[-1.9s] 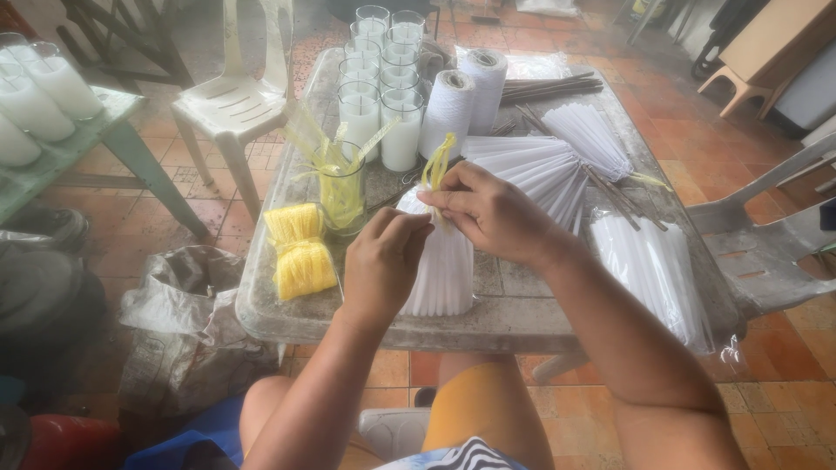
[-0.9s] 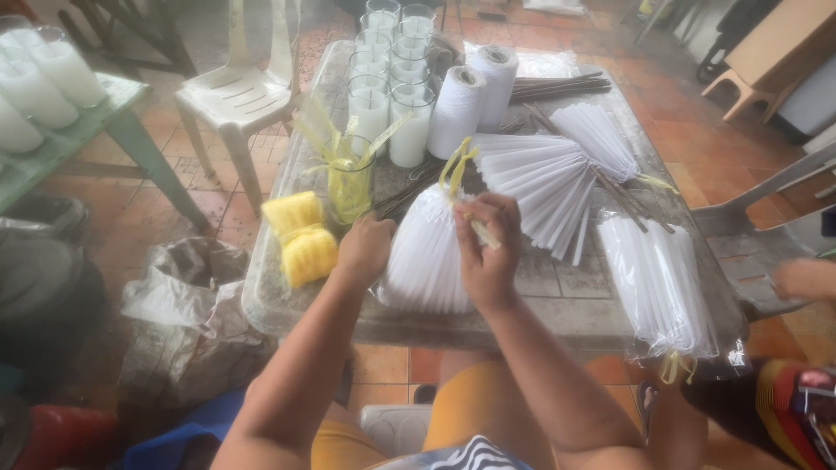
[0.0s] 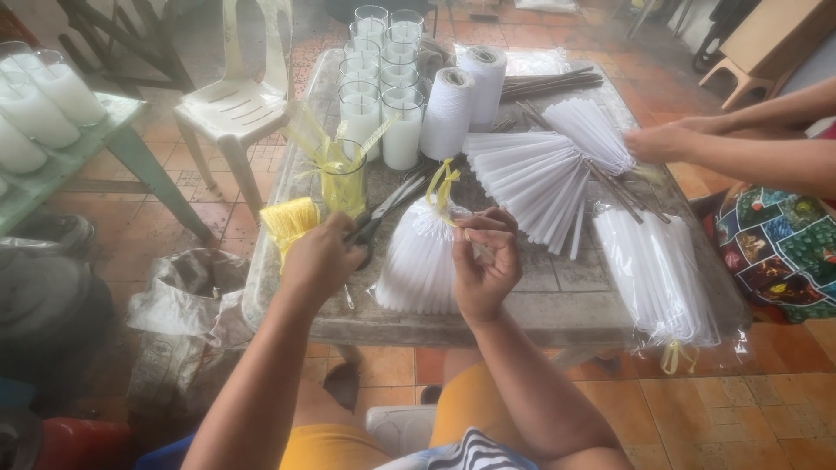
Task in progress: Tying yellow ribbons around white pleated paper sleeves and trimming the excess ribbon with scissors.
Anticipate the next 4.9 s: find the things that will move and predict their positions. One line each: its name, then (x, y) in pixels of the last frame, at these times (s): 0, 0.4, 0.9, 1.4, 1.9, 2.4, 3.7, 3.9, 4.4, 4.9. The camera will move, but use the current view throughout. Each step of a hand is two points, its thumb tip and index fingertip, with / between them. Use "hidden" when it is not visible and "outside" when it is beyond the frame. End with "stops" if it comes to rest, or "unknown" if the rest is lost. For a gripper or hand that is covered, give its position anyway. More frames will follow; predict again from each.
plastic-wrapped white bundle with yellow loop: (422, 257) (423, 261) (424, 256) (426, 252) (427, 258) (428, 256) (427, 259) (427, 261) (425, 260) (442, 260)
black-handled scissors: (375, 218) (382, 340) (413, 289) (423, 269) (331, 224) (373, 243) (364, 239) stops
left hand: (361, 253)/(355, 230) (381, 389)/(398, 380) (413, 347)/(421, 330) (414, 320)/(432, 305) (357, 256)/(350, 201) (373, 238)/(377, 237) (331, 124)/(322, 140) (331, 148)/(344, 152) (351, 137)/(355, 121) (449, 304)/(413, 233)
right hand: (457, 228)/(463, 233) (465, 234)/(477, 242) (462, 234)/(470, 241) (456, 241)/(466, 249) (462, 241)/(473, 247) (463, 239)/(476, 242) (432, 303)/(476, 236) (425, 306)/(471, 238) (425, 309)/(467, 245) (452, 309)/(476, 257)

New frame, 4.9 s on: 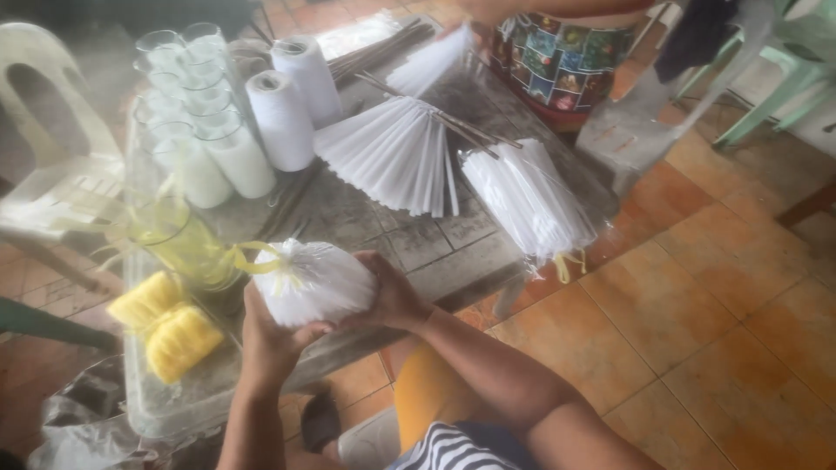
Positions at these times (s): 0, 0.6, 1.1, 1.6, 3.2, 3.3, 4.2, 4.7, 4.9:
plastic-wrapped white bundle with yellow loop: (313, 282) (361, 304) (386, 275) (407, 272) (531, 171) (531, 173) (531, 173) hidden hidden
plastic-wrapped white bundle with yellow loop: (528, 200) (528, 200) (528, 200) (528, 200) hidden hidden (336, 255) (334, 260) (329, 262)
left hand: (329, 327)/(268, 270) (363, 342)/(321, 274) (420, 329)/(397, 282) (432, 314)/(430, 277) (593, 225)/(576, 177) (581, 264)/(578, 198) (339, 307)/(292, 263) (314, 299)/(269, 250) (226, 266)/(208, 236)
right hand: (342, 325)/(348, 263) (376, 333)/(371, 267) (453, 281)/(449, 250) (532, 275)/(519, 280) unknown

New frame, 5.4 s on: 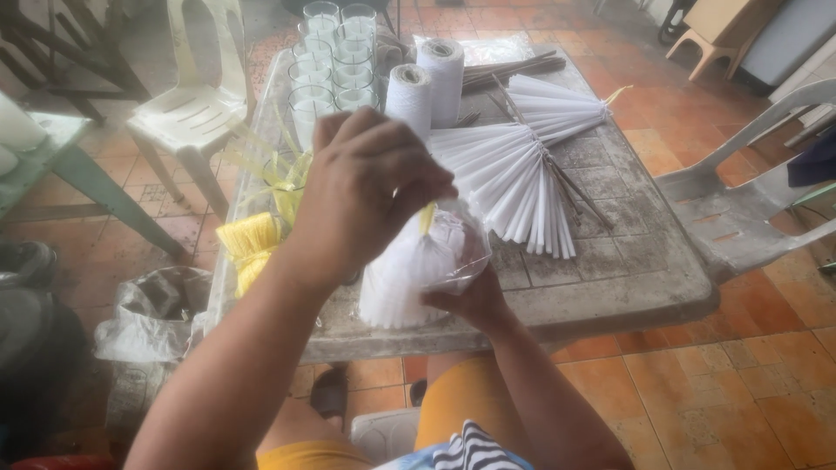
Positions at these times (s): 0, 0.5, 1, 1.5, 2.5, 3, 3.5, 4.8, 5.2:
plastic-wrapped white bundle with yellow loop: (415, 272) (405, 263) (398, 263) (395, 266) hidden hidden (435, 227) (414, 208) (397, 208)
left hand: (458, 195)/(446, 200) (440, 163)/(436, 157) (399, 144)/(396, 142) (427, 177)/(426, 160) (434, 140)/(464, 164) unknown
right hand: (421, 298)/(454, 218) (433, 234)/(413, 220) (435, 237)/(413, 223) (411, 211)/(397, 208) unknown

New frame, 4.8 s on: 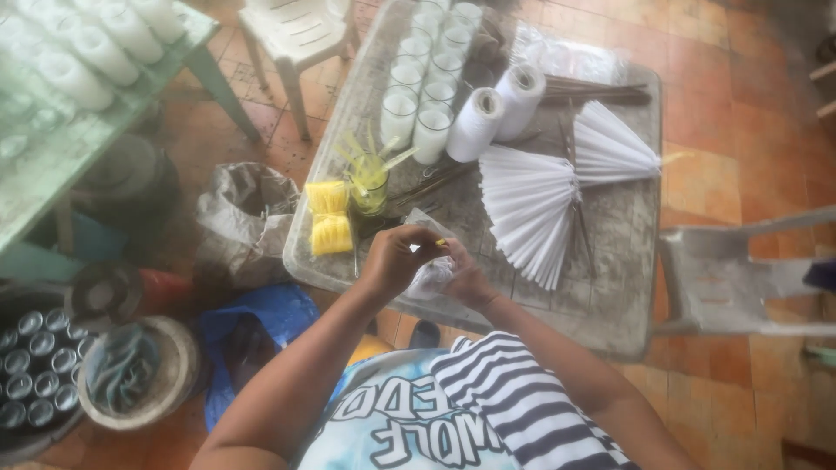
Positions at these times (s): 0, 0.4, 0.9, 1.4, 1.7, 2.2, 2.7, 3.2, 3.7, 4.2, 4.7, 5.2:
plastic-wrapped white bundle with yellow loop: (430, 270) (419, 275) (412, 267) (413, 250) (425, 259) (420, 260) (420, 252) (429, 253) (434, 255) (447, 259) (439, 264) (430, 263)
left hand: (444, 248)/(445, 245) (443, 240)/(442, 240) (426, 238)/(430, 224) (391, 254)/(396, 227) (413, 280)/(442, 213) (415, 271)/(429, 217) (402, 251)/(394, 246) (413, 249)/(417, 236) (428, 246)/(427, 238) (433, 270)/(429, 251) (444, 268)/(438, 255) (417, 257)/(416, 248)
right hand: (422, 288)/(430, 244) (412, 259)/(432, 243) (410, 259)/(426, 250) (406, 261)/(431, 226) (409, 257)/(434, 222) (420, 259)/(433, 255) (433, 244)/(447, 244) (446, 250)/(457, 240) (430, 253)/(441, 245) (430, 275)/(461, 214) (414, 271)/(426, 239) (417, 266)/(425, 233)

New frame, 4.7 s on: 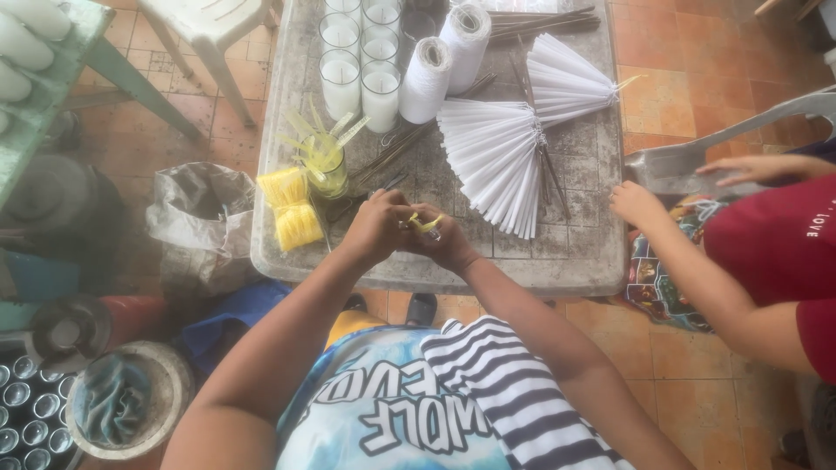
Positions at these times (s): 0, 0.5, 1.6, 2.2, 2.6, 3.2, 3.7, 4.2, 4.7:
plastic-wrapped white bundle with yellow loop: (417, 238) (408, 239) (412, 234) (413, 236) (415, 240) (412, 234) (415, 244) (402, 246) (396, 250)
left hand: (423, 241)/(415, 228) (394, 235)/(391, 225) (426, 244)/(419, 224) (427, 244)/(421, 230) (425, 248)/(425, 220) (428, 244)/(421, 238) (435, 242)/(416, 235) (422, 244)/(414, 218) (388, 228)/(394, 220)
right hand: (393, 249)/(398, 213) (395, 244)/(397, 209) (391, 246)/(389, 211) (426, 243)/(424, 219) (422, 234)/(421, 234) (406, 266)/(391, 182) (399, 249)/(390, 227) (391, 247)/(380, 234) (384, 249)/(379, 250)

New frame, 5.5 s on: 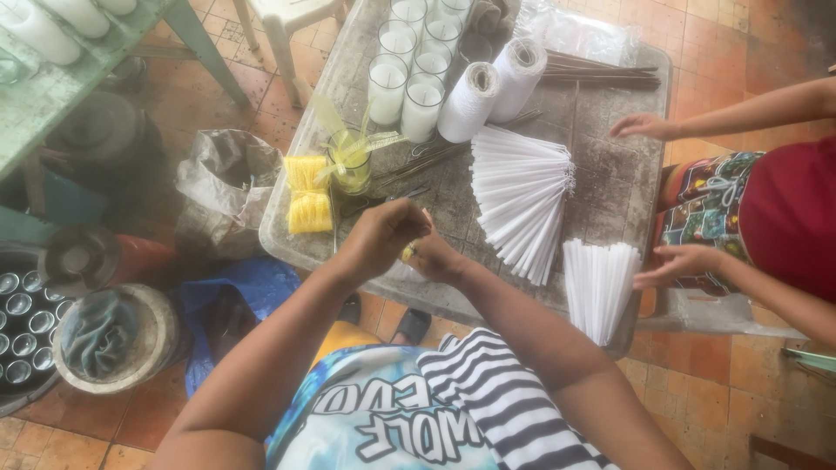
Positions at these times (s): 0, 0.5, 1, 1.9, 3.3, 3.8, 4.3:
plastic-wrapped white bundle with yellow loop: (404, 265) (405, 252) (391, 260) (403, 266) (419, 267) (408, 258) (402, 232)
left hand: (421, 226)/(425, 226) (404, 255)/(401, 253) (390, 248)/(391, 219) (434, 259)/(428, 235) (444, 254)/(432, 243) (402, 199)/(396, 176) (349, 116)/(339, 114)
right hand: (392, 247)/(392, 241) (383, 254)/(382, 245) (388, 258)/(388, 252) (366, 275)/(399, 257) (386, 252)/(383, 234) (398, 232)/(392, 241) (398, 229)/(402, 234)

